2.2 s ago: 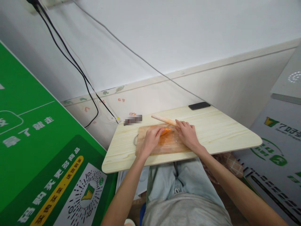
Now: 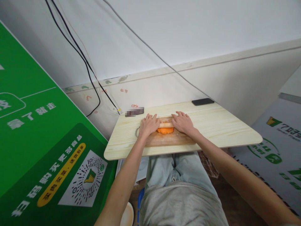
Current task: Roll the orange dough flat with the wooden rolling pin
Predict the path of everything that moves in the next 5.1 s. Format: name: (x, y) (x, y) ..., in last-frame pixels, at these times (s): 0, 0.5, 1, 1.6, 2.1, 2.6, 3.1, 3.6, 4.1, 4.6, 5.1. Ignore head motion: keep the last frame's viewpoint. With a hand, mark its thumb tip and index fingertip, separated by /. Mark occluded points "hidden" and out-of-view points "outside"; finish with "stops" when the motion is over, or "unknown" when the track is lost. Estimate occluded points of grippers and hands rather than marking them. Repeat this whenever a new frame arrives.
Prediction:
left hand: (158, 119)/(156, 114) (158, 121)/(158, 121) (157, 124)/(158, 124) (157, 119)/(157, 119) (158, 120)/(158, 122) (159, 122)/(158, 123) (158, 117)/(157, 119) (158, 116)/(157, 119) (159, 121)/(159, 123) (161, 125)/(160, 125) (161, 129)/(160, 126)
right hand: (173, 118)/(172, 114) (173, 120)/(173, 122) (174, 123)/(173, 123) (172, 119)/(172, 121) (173, 120)/(172, 121) (173, 122)/(173, 124) (171, 116)/(171, 116) (173, 116)/(172, 116) (173, 119)/(172, 119) (173, 123)/(173, 124) (174, 126)/(172, 123)

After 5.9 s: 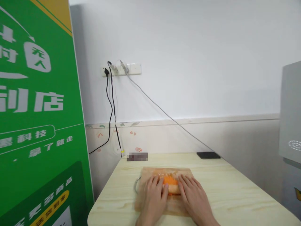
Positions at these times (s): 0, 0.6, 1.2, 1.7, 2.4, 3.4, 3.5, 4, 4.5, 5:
wooden rolling pin: (173, 189) (174, 190) (172, 185) (170, 178) (169, 174) (165, 178) (164, 180) (163, 181) (163, 184) (163, 188)
left hand: (164, 185)/(165, 179) (163, 184)/(164, 180) (165, 180)/(165, 176) (162, 168)/(161, 163) (161, 165)/(160, 166) (158, 169)/(156, 173) (155, 170)/(154, 174) (155, 175)/(155, 177) (156, 178)/(156, 179) (156, 185)/(156, 177)
right hand: (184, 184)/(177, 178) (183, 184)/(178, 179) (179, 178)/(177, 178) (176, 170)/(175, 170) (175, 166)/(175, 167) (171, 170)/(174, 171) (169, 170)/(171, 172) (169, 173)/(171, 174) (170, 177)/(171, 180) (171, 183)/(171, 182)

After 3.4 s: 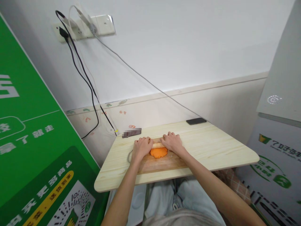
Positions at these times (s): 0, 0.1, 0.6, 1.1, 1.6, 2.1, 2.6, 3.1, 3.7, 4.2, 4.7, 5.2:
wooden rolling pin: (158, 145) (157, 146) (156, 147) (156, 150) (156, 153) (157, 155) (156, 151) (156, 145) (155, 148) (156, 150) (156, 148) (156, 146)
left hand: (151, 140)/(150, 142) (149, 141)/(148, 143) (149, 144)/(149, 146) (149, 146)/(150, 147) (149, 152)/(149, 146) (150, 155)/(149, 147) (150, 148)/(150, 145) (149, 139)/(148, 135) (147, 144)/(147, 137) (147, 146)/(147, 141) (148, 143)/(148, 138) (148, 141)/(148, 138)
right hand: (163, 138)/(165, 138) (161, 139)/(163, 139) (161, 140)/(163, 141) (162, 143)/(163, 146) (162, 148)/(162, 147) (163, 152)/(163, 144) (162, 145)/(161, 143) (161, 138)/(162, 138) (161, 141)/(162, 143) (161, 145)/(161, 145) (160, 142)/(160, 144) (160, 140)/(160, 138)

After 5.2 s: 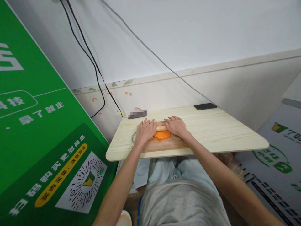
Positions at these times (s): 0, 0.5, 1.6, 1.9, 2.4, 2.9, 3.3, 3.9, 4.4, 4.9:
wooden rolling pin: (161, 128) (161, 129) (162, 133) (162, 130) (162, 129) (161, 135) (161, 133) (160, 129) (161, 132) (159, 128)
left hand: (154, 123)/(154, 120) (155, 125)/(154, 120) (155, 133)/(155, 127) (155, 127)/(154, 125) (154, 128)/(153, 127) (155, 136)/(153, 130) (156, 132)/(153, 127) (155, 126)/(154, 123) (156, 131)/(154, 126) (155, 124)/(154, 121)
right hand: (166, 122)/(166, 121) (166, 123)/(166, 122) (168, 130)/(167, 126) (166, 125)/(166, 126) (166, 125)/(166, 127) (168, 134)/(167, 126) (167, 129)/(166, 126) (165, 124)/(165, 125) (165, 127)/(165, 125) (163, 121)/(164, 121)

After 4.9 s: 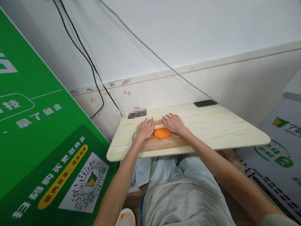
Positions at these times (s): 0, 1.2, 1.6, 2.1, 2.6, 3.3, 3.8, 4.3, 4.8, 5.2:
wooden rolling pin: (159, 126) (162, 130) (169, 119) (170, 121) stops
left hand: (156, 122)/(154, 119) (155, 131)/(157, 126) (164, 131)/(157, 121) (160, 131)/(158, 120) (154, 126)/(155, 124) (157, 127)/(159, 127) (158, 127)/(159, 129) (157, 127)/(160, 127) (152, 125)/(156, 124) (153, 124)/(156, 124)
right hand: (163, 119)/(164, 119) (171, 132)/(163, 126) (174, 121)/(170, 117) (171, 122)/(168, 117) (164, 123)/(159, 123) (164, 126)/(160, 126) (164, 126)/(160, 127) (164, 126)/(160, 126) (156, 132)/(155, 125) (161, 130)/(158, 127)

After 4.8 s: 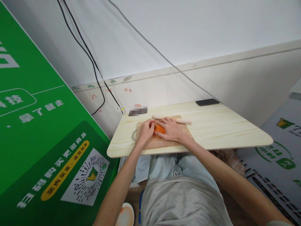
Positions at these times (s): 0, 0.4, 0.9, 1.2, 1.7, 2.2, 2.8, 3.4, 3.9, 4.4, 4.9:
left hand: (152, 124)/(156, 123) (154, 122)/(157, 123) (160, 121)/(159, 120) (157, 118)/(157, 118) (159, 121)/(157, 120) (160, 122)/(159, 121) (160, 120)/(157, 118) (159, 120)/(159, 117) (160, 121)/(159, 119) (160, 120)/(159, 120) (158, 118)/(157, 118)
right hand: (156, 131)/(155, 124) (161, 129)/(158, 126) (163, 119)/(160, 115) (161, 120)/(159, 117) (161, 121)/(160, 120) (162, 122)/(161, 121) (163, 117)/(161, 116) (161, 120)/(161, 121) (160, 120)/(159, 120) (160, 121)/(156, 119) (161, 119)/(160, 115)

